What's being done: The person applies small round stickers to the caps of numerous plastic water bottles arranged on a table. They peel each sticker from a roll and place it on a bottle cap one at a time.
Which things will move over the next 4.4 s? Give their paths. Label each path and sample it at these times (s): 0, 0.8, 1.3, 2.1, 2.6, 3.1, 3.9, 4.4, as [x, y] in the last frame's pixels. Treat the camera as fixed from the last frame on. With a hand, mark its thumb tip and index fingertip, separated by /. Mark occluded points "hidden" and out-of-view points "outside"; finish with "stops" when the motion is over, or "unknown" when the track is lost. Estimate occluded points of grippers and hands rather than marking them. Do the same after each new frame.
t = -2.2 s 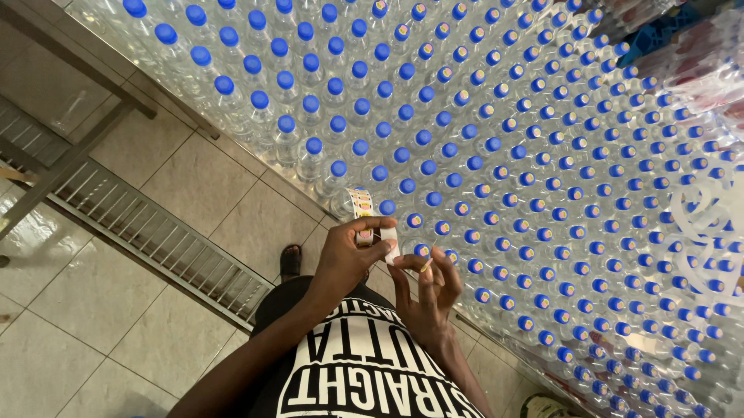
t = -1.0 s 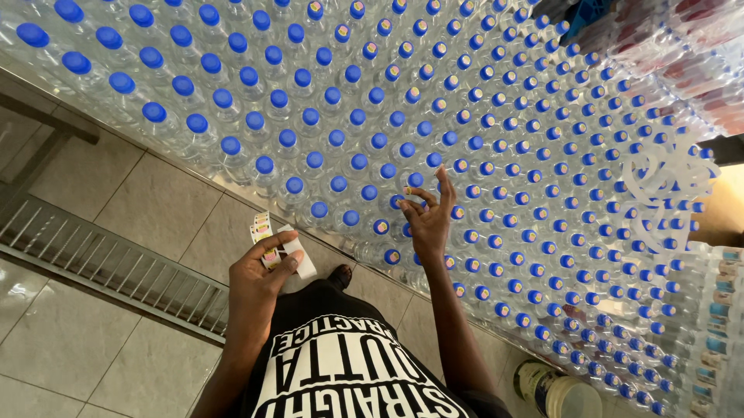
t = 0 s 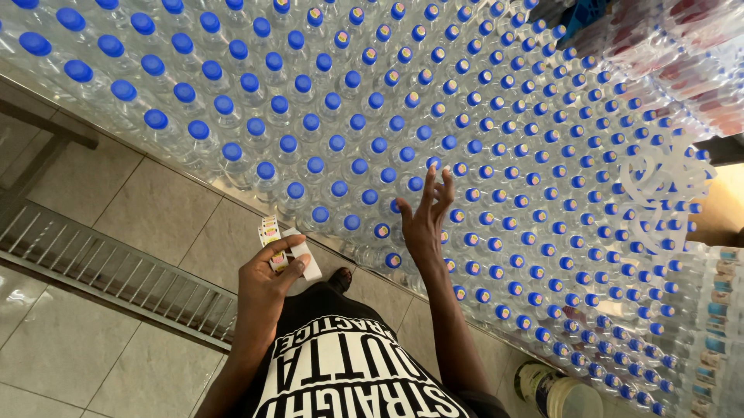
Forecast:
right hand: [398, 199]/[430, 172] [424, 190]/[464, 160] [423, 185]/[455, 157] [413, 188]/[431, 160] [418, 182]/[447, 156] [433, 174]/[460, 150] [451, 167]/[470, 144] [435, 165]/[455, 137]

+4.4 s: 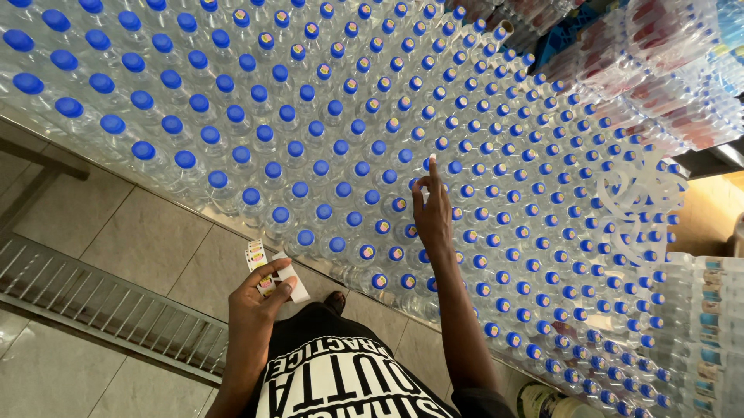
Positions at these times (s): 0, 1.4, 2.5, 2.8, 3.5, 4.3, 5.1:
white strip of round stickers: [272, 271] [274, 275] [268, 275] [266, 276] [265, 278] [256, 282] [212, 292]
left hand: [294, 282]/[290, 263] [295, 282]/[291, 263] [287, 282]/[283, 263] [285, 282]/[281, 264] [286, 286]/[282, 268] [277, 292]/[274, 273] [233, 304]/[234, 284]
right hand: [416, 187]/[433, 160] [444, 172]/[436, 163] [437, 171]/[435, 160] [443, 170]/[440, 161] [431, 154]/[433, 164] [421, 173]/[419, 175] [400, 212]/[404, 209]

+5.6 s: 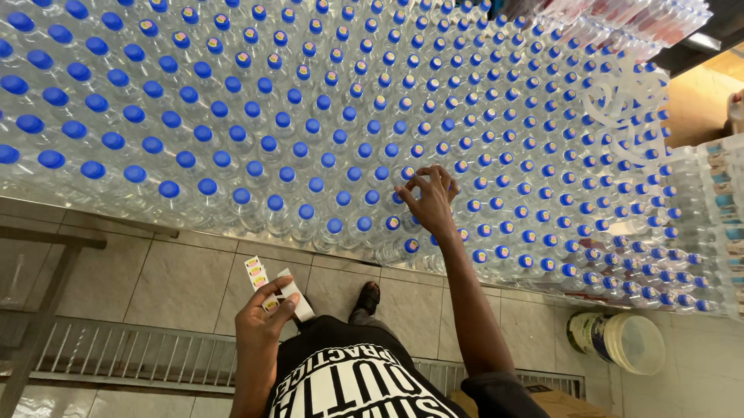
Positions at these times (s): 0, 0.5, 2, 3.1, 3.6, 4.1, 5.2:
white strip of round stickers: [274, 290] [278, 291] [382, 323] [290, 298] [290, 306] [333, 289] [351, 268]
left hand: [297, 297]/[291, 281] [300, 301]/[296, 282] [353, 303]/[360, 285] [296, 305]/[246, 280] [248, 281]/[226, 248] [302, 283]/[325, 284] [372, 266]/[368, 278]
right hand: [397, 190]/[405, 194] [391, 224]/[403, 202] [398, 333]/[390, 324] [327, 316]/[339, 328] [316, 327]/[319, 334] [379, 285]/[365, 283] [382, 289]/[376, 288]

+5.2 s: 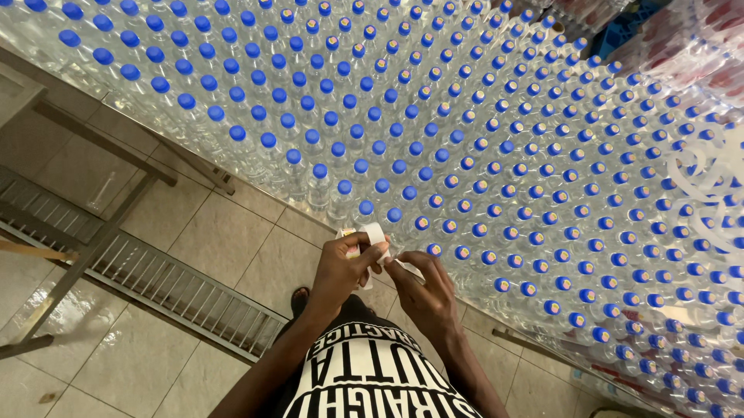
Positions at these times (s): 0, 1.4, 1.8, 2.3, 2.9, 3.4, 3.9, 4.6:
white strip of round stickers: [367, 238] [393, 254] [388, 249] [392, 250] [397, 256] [407, 260] [407, 259] [414, 265]
left hand: [387, 242]/[380, 252] [408, 262]/[404, 263] [402, 260]/[400, 264] [407, 259]/[404, 260] [413, 265]/[408, 267] [417, 270]/[413, 271] [414, 258]/[413, 259] [420, 257]/[416, 271]
right hand: [391, 269]/[385, 264] [411, 281]/[408, 283] [405, 279]/[410, 272] [408, 279]/[409, 277] [416, 281]/[418, 280] [421, 282]/[415, 289] [421, 292]/[417, 298] [429, 283]/[450, 274]

